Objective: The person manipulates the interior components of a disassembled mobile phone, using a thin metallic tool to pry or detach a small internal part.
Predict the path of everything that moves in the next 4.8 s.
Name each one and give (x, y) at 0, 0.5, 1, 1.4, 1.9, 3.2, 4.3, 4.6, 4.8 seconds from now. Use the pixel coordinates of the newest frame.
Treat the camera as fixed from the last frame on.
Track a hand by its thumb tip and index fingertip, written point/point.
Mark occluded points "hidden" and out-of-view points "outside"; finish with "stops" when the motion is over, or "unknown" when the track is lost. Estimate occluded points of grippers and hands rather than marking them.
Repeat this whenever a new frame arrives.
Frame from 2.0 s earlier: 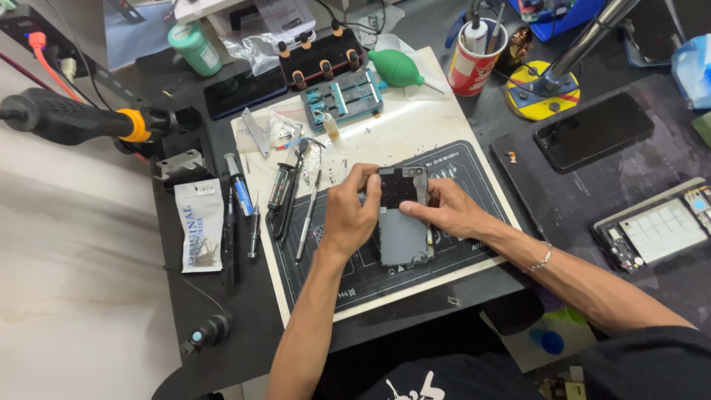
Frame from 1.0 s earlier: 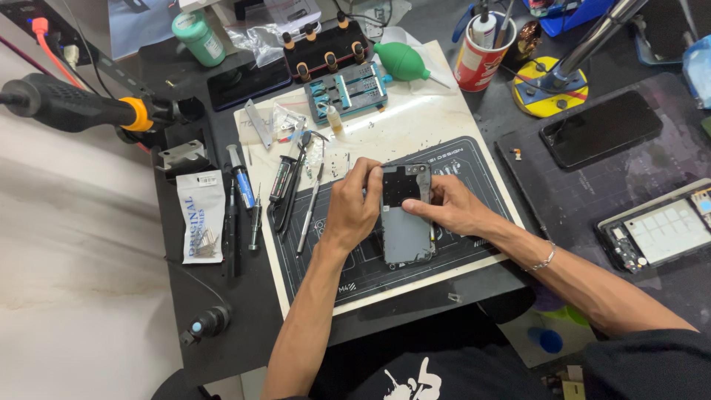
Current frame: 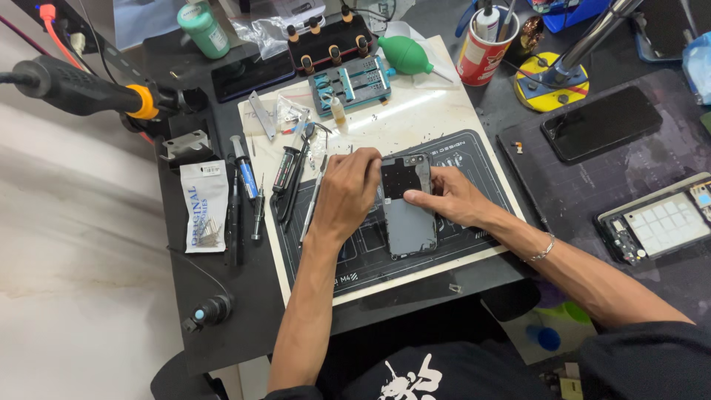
grey phone back cover: (409, 206) (407, 208) (407, 208) (408, 209) (419, 210) (425, 214) stops
left hand: (379, 162)/(377, 163) (377, 159)/(374, 161) (324, 143)/(324, 152) (369, 170)/(368, 159) (376, 182)/(374, 179) (381, 181)/(380, 184) (376, 187)/(376, 184) (381, 183)/(378, 183) (381, 182)/(378, 183)
right hand: (409, 197)/(414, 199) (407, 199)/(411, 200) (408, 201)/(406, 198) (408, 201)/(405, 196) (409, 192)/(406, 190) (407, 192)/(404, 196) stops

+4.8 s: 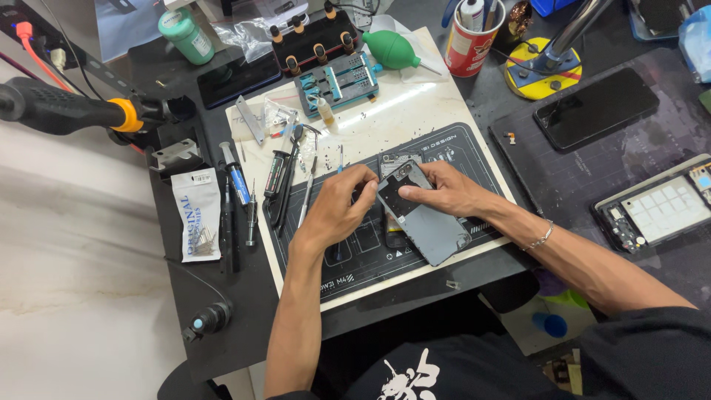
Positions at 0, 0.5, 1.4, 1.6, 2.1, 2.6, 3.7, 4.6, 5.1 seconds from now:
left hand: (375, 184)/(373, 185) (378, 182)/(375, 186) (384, 179)/(375, 188) (383, 187)/(378, 195) (380, 183)/(377, 180) (379, 183)/(378, 174) (366, 166)/(363, 167) (380, 186)/(379, 182) (382, 183)/(378, 183)

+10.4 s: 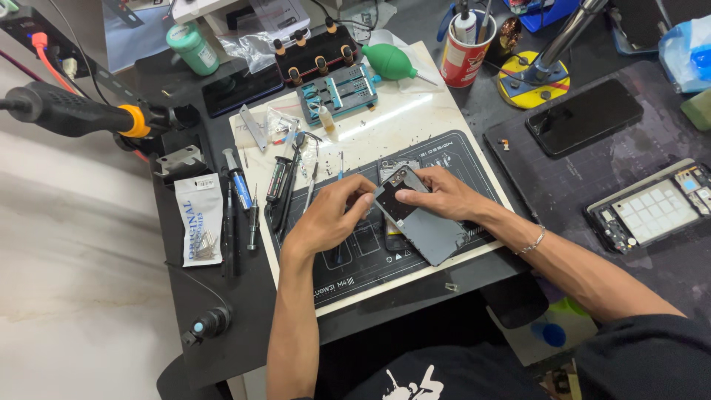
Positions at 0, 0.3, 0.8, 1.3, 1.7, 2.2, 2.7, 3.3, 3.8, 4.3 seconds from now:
left hand: (373, 195)/(373, 197) (373, 198)/(369, 198) (373, 190)/(367, 196) (372, 196)/(371, 192) (375, 194)/(371, 195) (347, 191)/(350, 182) (304, 124)/(350, 162) (366, 136)/(361, 215) (373, 181)/(377, 179) (374, 186)/(372, 188)

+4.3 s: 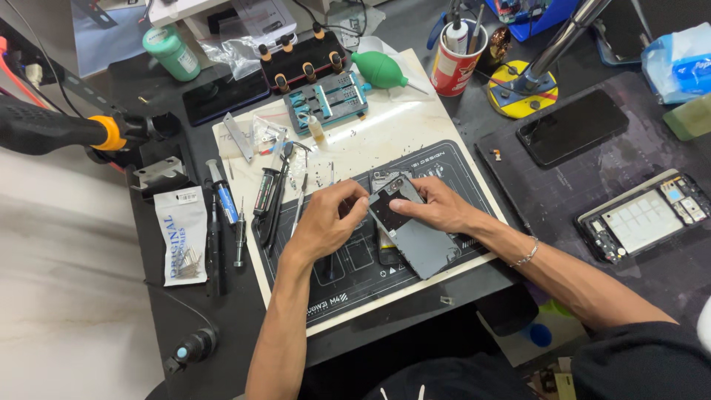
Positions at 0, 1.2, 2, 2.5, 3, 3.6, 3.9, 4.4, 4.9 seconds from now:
left hand: (367, 200)/(364, 201) (367, 202)/(366, 202) (367, 204)/(372, 201) (372, 198)/(359, 212) (369, 209)/(376, 209) (375, 205)/(365, 212) (372, 214)/(374, 210) (376, 201)/(366, 212) (369, 208)/(371, 201)
right hand: (395, 205)/(392, 207) (397, 207)/(395, 211) (399, 207)/(394, 209) (394, 212)/(402, 218) (399, 208)/(390, 206) (395, 215)/(394, 216) (400, 214)/(392, 214) (394, 215)/(391, 217) (395, 213)/(393, 207)

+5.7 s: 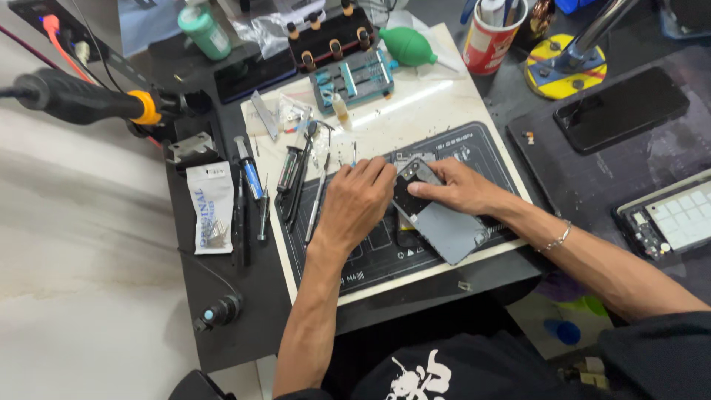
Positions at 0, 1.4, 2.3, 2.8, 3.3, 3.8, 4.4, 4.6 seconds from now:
left hand: (388, 181)/(386, 178) (387, 185)/(385, 182) (386, 185)/(383, 186) (393, 181)/(378, 193) (388, 190)/(385, 186) stops

